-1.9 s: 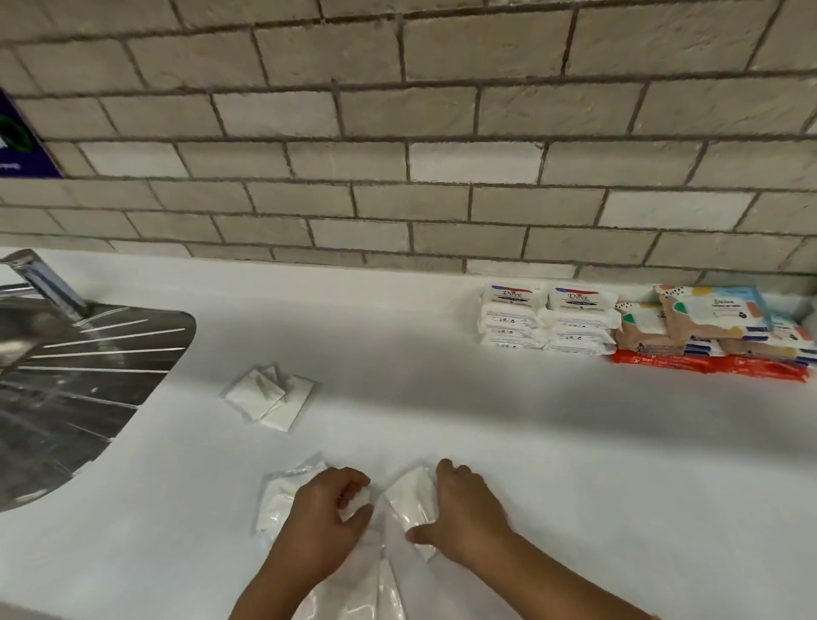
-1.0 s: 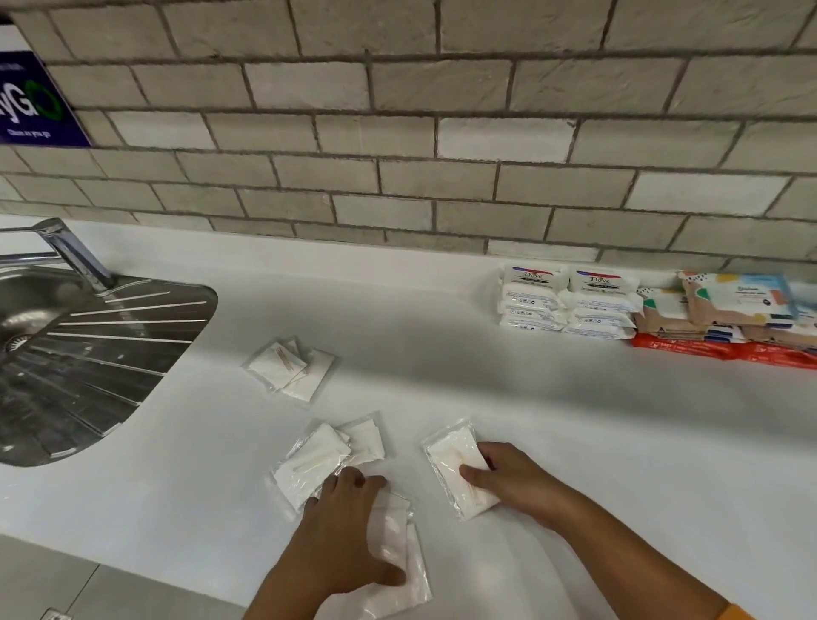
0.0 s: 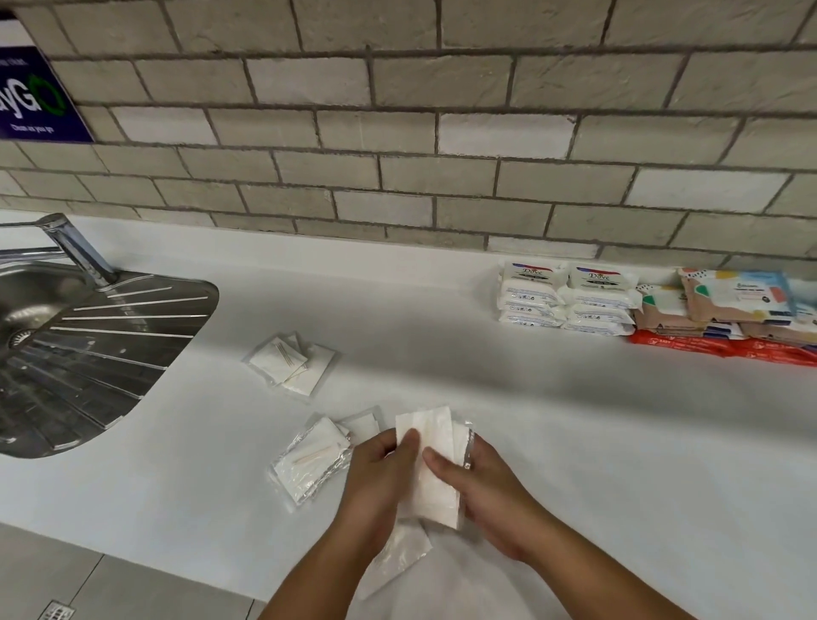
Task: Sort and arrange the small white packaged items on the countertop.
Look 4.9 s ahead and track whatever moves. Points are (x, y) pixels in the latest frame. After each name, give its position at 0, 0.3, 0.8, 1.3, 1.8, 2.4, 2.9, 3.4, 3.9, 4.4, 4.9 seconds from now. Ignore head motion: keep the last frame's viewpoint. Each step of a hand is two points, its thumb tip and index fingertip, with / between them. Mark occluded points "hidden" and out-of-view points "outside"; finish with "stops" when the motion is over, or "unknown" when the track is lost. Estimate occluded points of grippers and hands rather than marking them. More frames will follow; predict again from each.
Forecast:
white napkin packet: (461, 444) (498, 438) (490, 439) hidden hidden hidden hidden hidden hidden hidden hidden
white napkin packet: (428, 463) (461, 451) (456, 459) (458, 437) hidden hidden hidden hidden hidden hidden hidden
white napkin packet: (400, 550) (400, 550) (388, 521) (390, 463) (452, 393) (466, 359) (467, 312) (476, 301) stops
left hand: (414, 435)/(433, 438) (408, 479)/(410, 489) (398, 530)/(376, 484) (378, 435)/(373, 443) (435, 362)/(431, 363) (450, 348)/(456, 324) (454, 330)/(447, 318) (458, 315)/(455, 307) (459, 315)/(451, 308) (402, 385)/(409, 387) (316, 489)/(322, 490)
right hand: (428, 453)/(420, 435) (465, 452)/(460, 430) (459, 458)/(455, 439) (456, 435)/(454, 419) (475, 370)/(440, 387) (466, 354)/(457, 347) (473, 334)/(465, 325) (486, 333)/(482, 329) (489, 339)/(498, 327) (480, 402)/(475, 389) (467, 517)/(458, 502)

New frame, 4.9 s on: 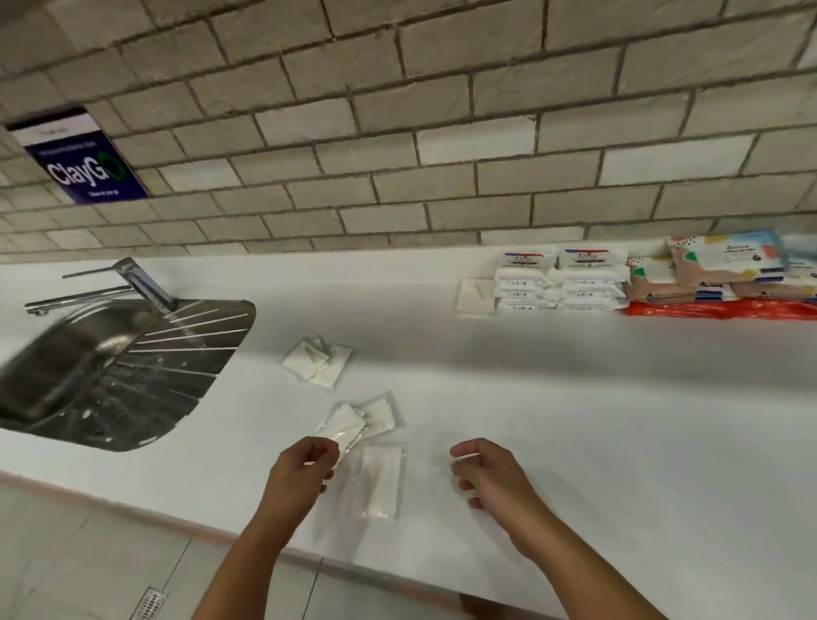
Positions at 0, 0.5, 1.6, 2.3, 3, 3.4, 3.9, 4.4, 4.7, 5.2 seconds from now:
white napkin packet: (380, 481) (369, 480) (362, 413) (358, 346) hidden hidden hidden hidden hidden hidden
white napkin packet: (340, 430) (342, 428) (311, 403) (360, 389) (397, 391) (405, 397) (392, 367) hidden hidden hidden
white napkin packet: hidden hidden (290, 412) (290, 412) (323, 409) (316, 404) (338, 370) (354, 356) (369, 353) (404, 324)
left hand: (333, 457)/(338, 457) (340, 450)/(325, 425) (305, 402)/(306, 404) (353, 389)/(345, 375) (342, 446)/(330, 413) (327, 418)/(327, 420) (364, 399)/(362, 375) (368, 368)/(355, 325) (374, 369)/(365, 331) (410, 348)/(413, 337)
right hand: (456, 471)/(448, 460) (388, 482)/(404, 444) (374, 435)/(377, 416) (355, 389)/(358, 372) (396, 385)/(399, 400) (404, 391)/(406, 398) (383, 375)/(370, 373) (380, 372)/(371, 373) (397, 365)/(387, 357) (425, 335)/(426, 334)

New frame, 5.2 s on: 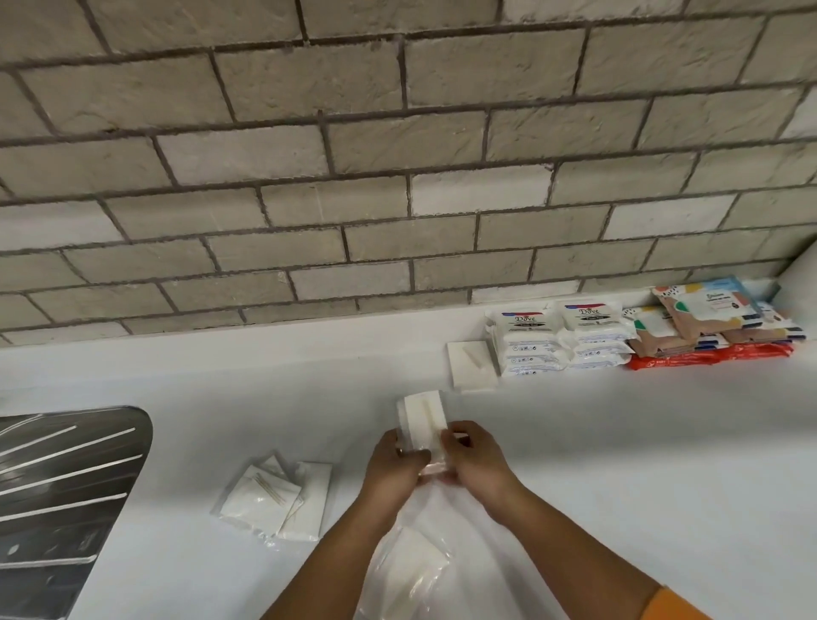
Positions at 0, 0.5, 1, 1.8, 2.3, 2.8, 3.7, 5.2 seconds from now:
white napkin packet: (424, 430) (426, 362) (436, 363) (431, 369) (431, 369) (431, 369) (431, 369) hidden
white napkin packet: (408, 571) (408, 571) (408, 571) (401, 583) (394, 588) (394, 589) (412, 514) (474, 359)
white napkin packet: (259, 500) (259, 500) (259, 500) (259, 500) (266, 500) (272, 497) (309, 481) (436, 358)
left hand: (426, 456)/(419, 435) (420, 388)/(412, 377) (429, 379)/(410, 373) (305, 528)/(321, 507) (272, 547)/(247, 478) (274, 518)/(229, 479) (293, 492)/(273, 470) (443, 385)/(433, 360)
right hand: (445, 435)/(442, 431) (456, 452)/(447, 434) (456, 456)/(446, 437) (417, 584)/(396, 521) (419, 596)/(386, 536) (418, 602)/(397, 540) (429, 515)/(422, 493) (488, 384)/(491, 391)

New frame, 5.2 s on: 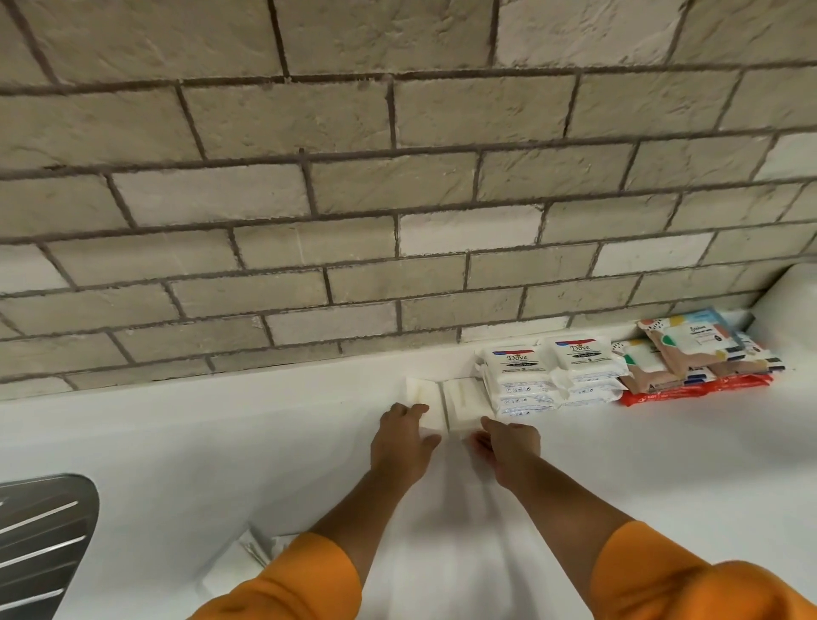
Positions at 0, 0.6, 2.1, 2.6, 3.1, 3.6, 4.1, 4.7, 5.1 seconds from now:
white napkin packet: (235, 566) (235, 566) (243, 601) (302, 545) (419, 399) (425, 405) (426, 404) (420, 411) (339, 421)
white napkin packet: (285, 606) (285, 606) (317, 590) (386, 502) (465, 405) (464, 404) (466, 402) (461, 412) (430, 420)
left hand: (435, 433)/(423, 404) (413, 473)/(396, 440) (270, 610)/(208, 613) (303, 546)/(304, 542) (414, 405)/(405, 399) (414, 419)/(398, 407) (423, 414)/(414, 413) (414, 425)/(408, 421) (332, 432)/(328, 425)
right hand: (482, 429)/(486, 437) (440, 492)/(439, 491) (311, 607)/(362, 540) (398, 517)/(405, 500) (461, 423)/(479, 427) (465, 412)/(497, 420) (468, 419)/(482, 427) (459, 430)/(469, 430) (436, 439)/(437, 439)

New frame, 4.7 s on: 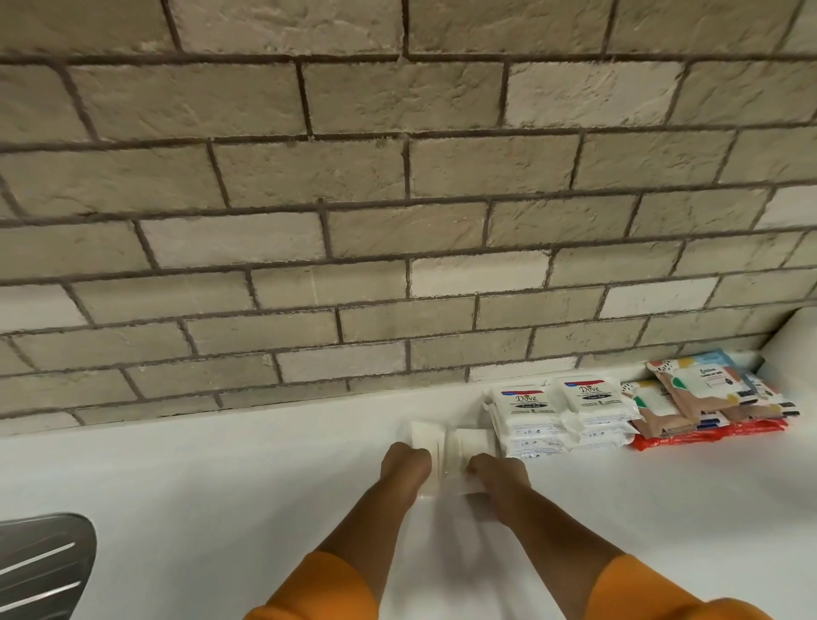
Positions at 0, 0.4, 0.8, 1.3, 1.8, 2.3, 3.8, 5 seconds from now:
white napkin packet: (428, 453) (346, 462) (248, 475) (253, 467) (250, 470) stops
white napkin packet: (470, 455) (439, 463) (336, 473) (298, 463) (296, 462) (298, 470) stops
stack of white Dove wipes: (527, 419) (527, 419) (527, 419) (527, 419) (527, 419) (527, 419) (508, 417) (401, 432)
stack of white Dove wipes: (596, 410) (596, 410) (596, 410) (596, 410) (596, 410) (596, 410) (565, 408) (465, 425)
left hand: (421, 467)/(415, 462) (338, 474)/(333, 466) (233, 488)/(218, 481) (263, 501)/(238, 475) (263, 498)/(241, 478) (285, 515)/(263, 501) (509, 405)/(499, 427) (400, 415)/(382, 449)
right hand: (467, 474)/(477, 473) (444, 483)/(445, 483) (345, 494)/(348, 488) (304, 483)/(318, 471) (295, 475)/(322, 466) (348, 493)/(357, 475) (573, 402)/(565, 418) (522, 413)/(482, 439)

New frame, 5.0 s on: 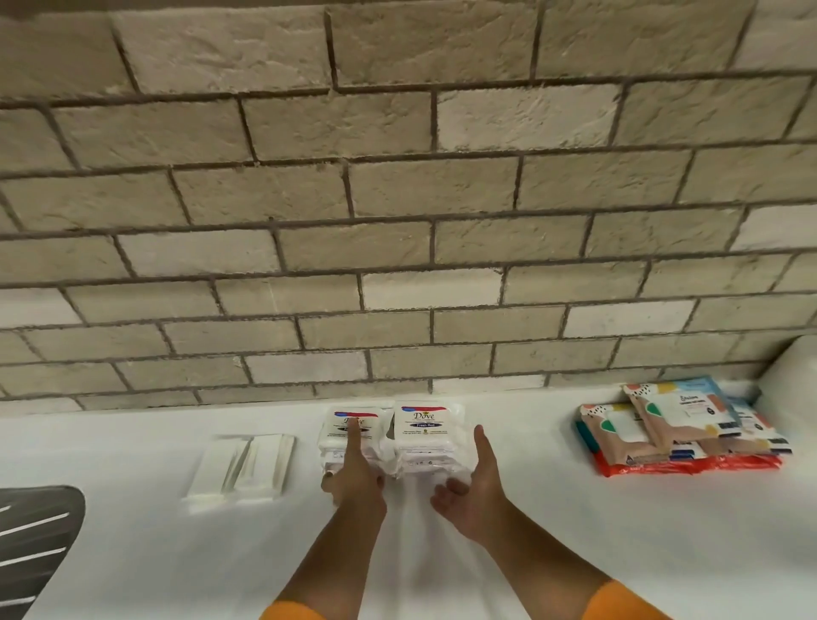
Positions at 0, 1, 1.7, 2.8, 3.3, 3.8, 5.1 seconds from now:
stack of white Dove wipes: (354, 438) (375, 437) (375, 437) (375, 437) (375, 437) hidden hidden
pile of colorful wipe packs: (683, 427) (638, 430) (639, 430) (581, 434) (593, 438) stops
stacked toilet paper rolls: (793, 394) (793, 394) (793, 394) (793, 394) (793, 394) (779, 399) (726, 404)
left hand: (354, 422)/(343, 453) (668, 447)/(660, 477) (671, 428)/(669, 439) (549, 421)/(545, 437) (753, 523)/(764, 512) outside outside/(762, 379)
right hand: (473, 429)/(435, 451) (771, 456)/(766, 469) (745, 420)/(735, 434) (649, 427)/(642, 446) outside outside outside

